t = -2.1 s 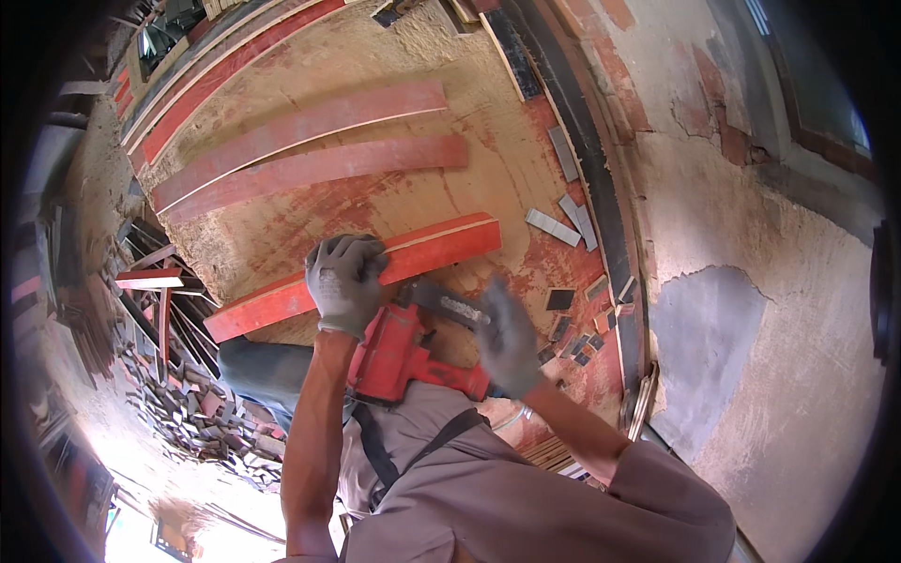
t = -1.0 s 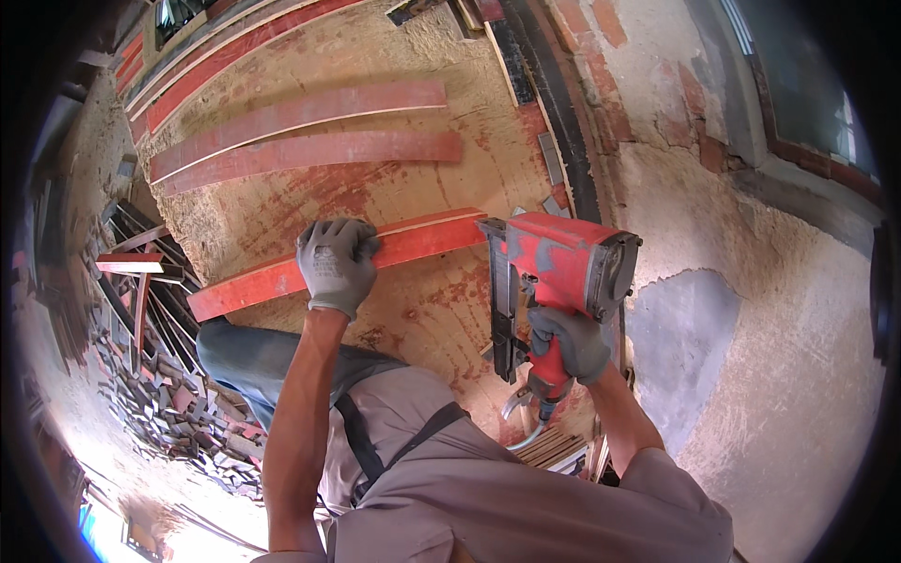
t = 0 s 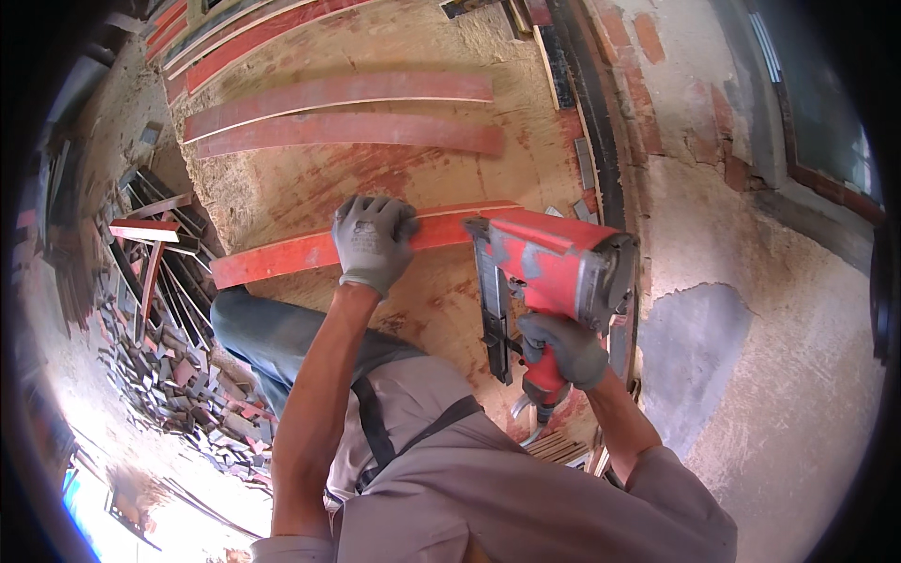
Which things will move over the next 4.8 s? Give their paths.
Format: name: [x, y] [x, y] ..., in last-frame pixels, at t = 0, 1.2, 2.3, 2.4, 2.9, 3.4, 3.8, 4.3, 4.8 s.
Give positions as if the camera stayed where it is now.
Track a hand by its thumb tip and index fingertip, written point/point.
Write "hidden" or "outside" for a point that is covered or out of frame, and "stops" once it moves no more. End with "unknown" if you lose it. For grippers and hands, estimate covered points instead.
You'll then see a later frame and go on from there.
red pneumatic nail gun: [543, 279] [540, 296] [504, 297] [500, 294] [502, 300] [481, 305] [454, 313] [451, 314] [433, 319]
red L-shaped joined wooden strips: [366, 241] [419, 229] [445, 221] [443, 221] [459, 216] [470, 211] [472, 208] [470, 202] [467, 201]
left hand: [408, 220]/[406, 216] [272, 253]/[277, 252] [301, 262]/[313, 253] [304, 261]/[315, 253] [325, 265]/[331, 258] [329, 265]/[339, 258] [326, 267]/[337, 262] [336, 273]/[340, 267] [337, 278]/[333, 264]
right hand: [529, 320]/[532, 339] [523, 326]/[527, 347] [491, 332]/[492, 331] [486, 333]/[487, 316] [493, 340]/[496, 343] [474, 343]/[475, 344] [453, 351]/[455, 352] [450, 356]/[451, 356] [438, 366]/[432, 340]

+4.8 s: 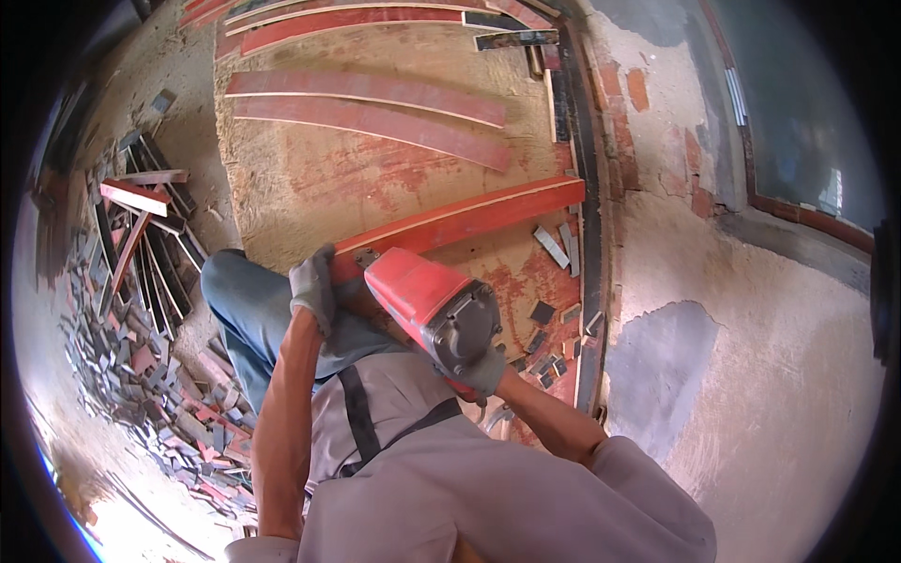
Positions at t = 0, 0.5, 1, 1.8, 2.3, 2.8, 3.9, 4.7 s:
red pneumatic nail gun: [429, 310] [451, 316] [418, 309] stops
red L-shaped joined wooden strips: [458, 221] [393, 212] [99, 227] [140, 182] stops
pair of red plywood strips: [374, 103] [374, 103] [374, 103] [362, 131] [388, 183] [386, 208] [382, 218] [383, 218]
left hand: [337, 264]/[334, 251] [248, 246]/[256, 241] [110, 378]/[108, 356] [201, 268]/[186, 253] [256, 176]/[218, 165] [246, 209]/[234, 205] [225, 211]/[224, 212] [233, 214]/[227, 204]
right hand: [429, 357]/[424, 333] [447, 355]/[465, 311] [463, 135]/[473, 99] [458, 202]/[456, 182] [491, 230]/[491, 208] [492, 216]/[526, 190] [516, 225]/[523, 211] [515, 224]/[518, 215]

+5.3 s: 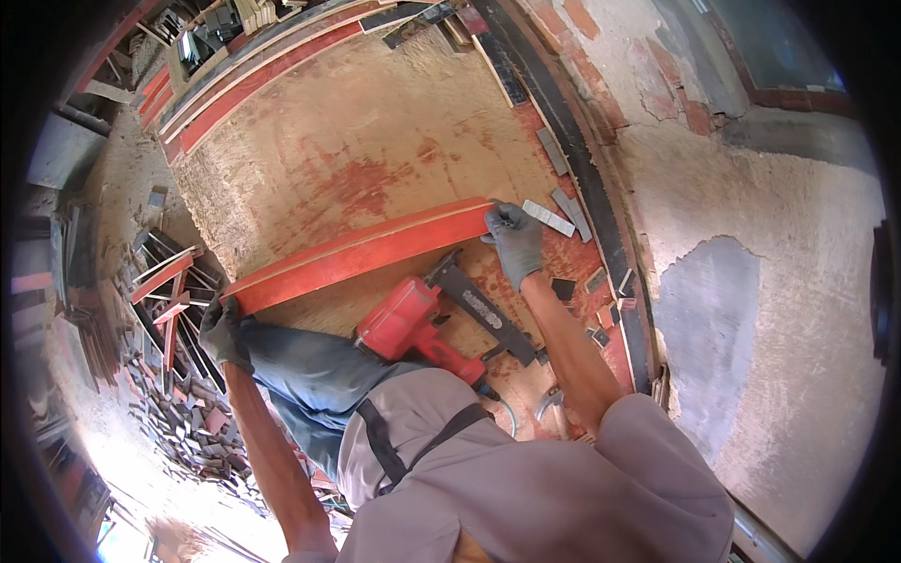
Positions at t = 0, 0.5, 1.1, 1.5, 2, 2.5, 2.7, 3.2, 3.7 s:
red pneumatic nail gun: [421, 325] [421, 325] [421, 325] [421, 325] [421, 325] [421, 325] [421, 325] [551, 297] [553, 252]
left hand: [228, 299]/[221, 293] [223, 302]/[217, 296] [393, 263]/[384, 225] [393, 261]/[385, 227] [387, 238]/[389, 225] stops
right hand: [488, 213]/[488, 203] [485, 211]/[488, 202] [486, 212]/[489, 204] [485, 212]/[489, 204] [485, 217]/[489, 205] [439, 352]/[471, 299] [417, 360]/[461, 309] [533, 329]/[530, 325] [543, 282]/[549, 303]

